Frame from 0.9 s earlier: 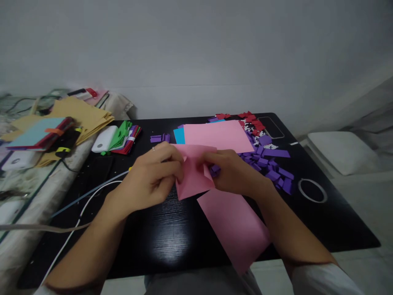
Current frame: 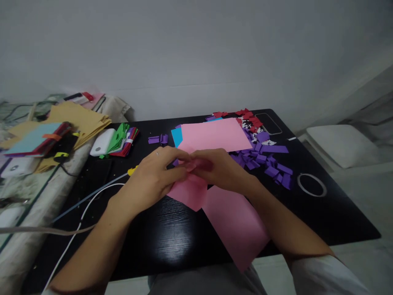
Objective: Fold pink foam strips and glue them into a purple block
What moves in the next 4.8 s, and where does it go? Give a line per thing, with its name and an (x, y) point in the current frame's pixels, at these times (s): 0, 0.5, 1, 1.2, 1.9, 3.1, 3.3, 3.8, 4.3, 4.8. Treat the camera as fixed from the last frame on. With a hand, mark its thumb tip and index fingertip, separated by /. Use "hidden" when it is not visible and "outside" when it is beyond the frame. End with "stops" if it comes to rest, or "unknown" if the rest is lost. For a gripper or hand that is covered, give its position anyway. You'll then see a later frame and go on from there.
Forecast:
folded pink sheet: (190, 179) (187, 174) (186, 175) (189, 176) (190, 169) (186, 171) (187, 169) (187, 172) (190, 187) (190, 188)
left hand: (181, 172)/(185, 179) (187, 159)/(177, 150) (180, 167)/(177, 150) (179, 164)/(177, 149) (180, 162)/(191, 157) (180, 159)/(184, 155) (182, 158)/(182, 153) (172, 154)/(177, 150) (171, 206)/(186, 183) (174, 198)/(173, 183)
right hand: (190, 169)/(181, 165) (193, 163)/(183, 154) (193, 165)/(184, 157) (193, 164)/(186, 156) (188, 161)/(193, 147) (188, 167)/(188, 151) (189, 160)/(190, 150) (191, 160)/(192, 149) (189, 176)/(186, 149) (183, 188)/(181, 167)

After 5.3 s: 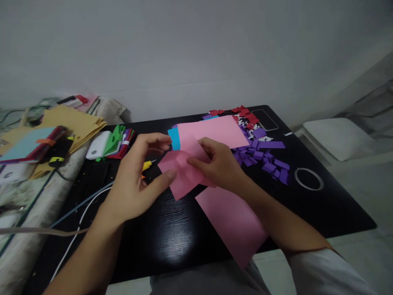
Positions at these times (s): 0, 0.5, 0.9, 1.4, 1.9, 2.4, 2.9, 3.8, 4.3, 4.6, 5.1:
folded pink sheet: (185, 168) (185, 149) (179, 152) (174, 146) (173, 145) (173, 141) (190, 143) (189, 158) stops
left hand: (174, 164)/(171, 141) (187, 162)/(186, 164) (180, 150)/(180, 154) (180, 154)/(179, 160) (182, 157)/(183, 160) (188, 164)/(192, 145) (173, 163)/(174, 150) (187, 158)/(180, 149) (188, 158)/(182, 149) (188, 157)/(182, 149) (186, 156)/(181, 149)
right hand: (187, 160)/(192, 157) (195, 152)/(195, 126) (183, 162)/(185, 143) (182, 157)/(186, 150) (182, 155)/(185, 151) (183, 160)/(189, 144) (202, 143)/(200, 136) (193, 148)/(190, 148) (193, 152)/(191, 146) (192, 154)/(191, 145) (195, 154)/(193, 142)

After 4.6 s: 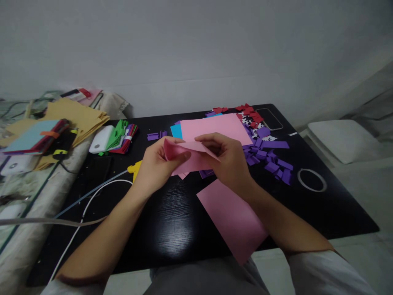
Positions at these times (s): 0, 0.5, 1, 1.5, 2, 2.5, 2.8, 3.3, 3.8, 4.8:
folded pink sheet: (191, 155) (192, 153) (191, 153) (193, 153) (194, 154) (193, 154) (194, 154) (191, 152) (185, 157) (186, 167)
left hand: (191, 153)/(185, 145) (189, 152)/(184, 145) (188, 152)/(183, 145) (192, 153)/(183, 143) (196, 153)/(182, 143) (194, 152)/(182, 143) (194, 153)/(182, 143) (183, 149)/(179, 143) (181, 145)/(179, 143) (187, 168)/(192, 153)
right hand: (196, 150)/(194, 141) (199, 150)/(197, 138) (198, 155)/(197, 138) (194, 146)/(196, 139) (201, 145)/(201, 137) (193, 148)/(200, 136) (201, 144)/(201, 139) (202, 142)/(202, 140) (196, 148)/(190, 143) (193, 157)/(190, 149)

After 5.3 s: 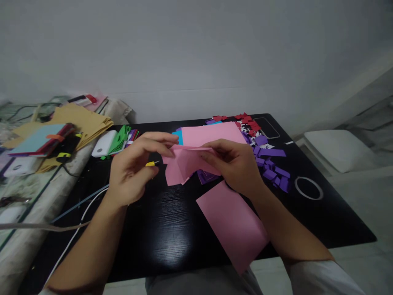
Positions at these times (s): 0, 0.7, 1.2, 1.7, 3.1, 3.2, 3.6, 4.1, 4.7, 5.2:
folded pink sheet: (187, 162) (186, 162) (185, 163) (188, 167) (189, 170) (189, 171) (187, 169) (186, 168) (185, 177) (184, 171)
left hand: (167, 166)/(175, 156) (181, 157)/(176, 147) (179, 154)/(176, 147) (179, 155)/(179, 154) (181, 159)/(184, 159) (183, 160)/(185, 159) (179, 157)/(181, 157) (180, 156)/(182, 157) (187, 161)/(187, 164) (179, 155)/(179, 159)
right hand: (197, 154)/(197, 150) (195, 159)/(194, 153) (195, 158)/(194, 154) (192, 157)/(194, 157) (196, 158)/(197, 158) (194, 159)/(195, 158) (191, 160)/(194, 155) (192, 159)/(193, 157) (191, 163)/(190, 163) (201, 156)/(201, 160)

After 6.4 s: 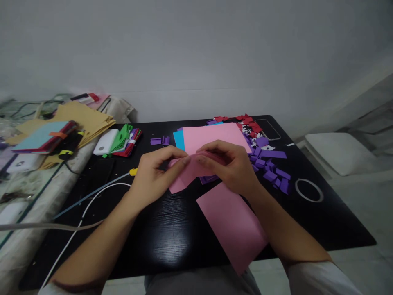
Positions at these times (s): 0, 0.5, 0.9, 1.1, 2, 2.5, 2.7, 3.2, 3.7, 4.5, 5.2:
folded pink sheet: (192, 169) (193, 167) (193, 171) (194, 169) (197, 172) (202, 174) (202, 173) (202, 173) (200, 176) (199, 166) (199, 172)
left hand: (188, 160)/(190, 162) (185, 157)/(186, 158) (184, 158)/(184, 160) (182, 156)/(182, 160) (190, 162)/(189, 162) (185, 159)/(185, 162) (183, 159)/(183, 163) (183, 157)/(185, 158) (191, 162)/(191, 164) (184, 156)/(184, 157) (188, 159)/(189, 157)
right hand: (194, 160)/(198, 156) (199, 155)/(200, 155) (197, 158)/(200, 158) (201, 155)/(203, 155) (194, 163)/(195, 163) (198, 157)/(199, 159) (196, 159)/(198, 158) (200, 155)/(200, 157) (195, 159)/(195, 163) (204, 151)/(203, 154) (197, 157)/(197, 159)

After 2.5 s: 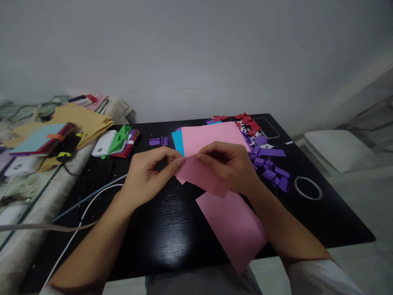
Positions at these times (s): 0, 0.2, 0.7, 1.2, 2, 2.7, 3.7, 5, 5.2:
folded pink sheet: (200, 174) (199, 173) (199, 173) (198, 177) (196, 166) (197, 172) (188, 170) (188, 172) (189, 164)
right hand: (195, 157)/(196, 159) (193, 159)/(195, 158) (197, 155)/(197, 157) (192, 159)/(192, 163) (201, 151)/(200, 154) (194, 157)/(194, 159) (191, 158)/(191, 160) (197, 155)/(196, 155) (194, 156)/(196, 149)

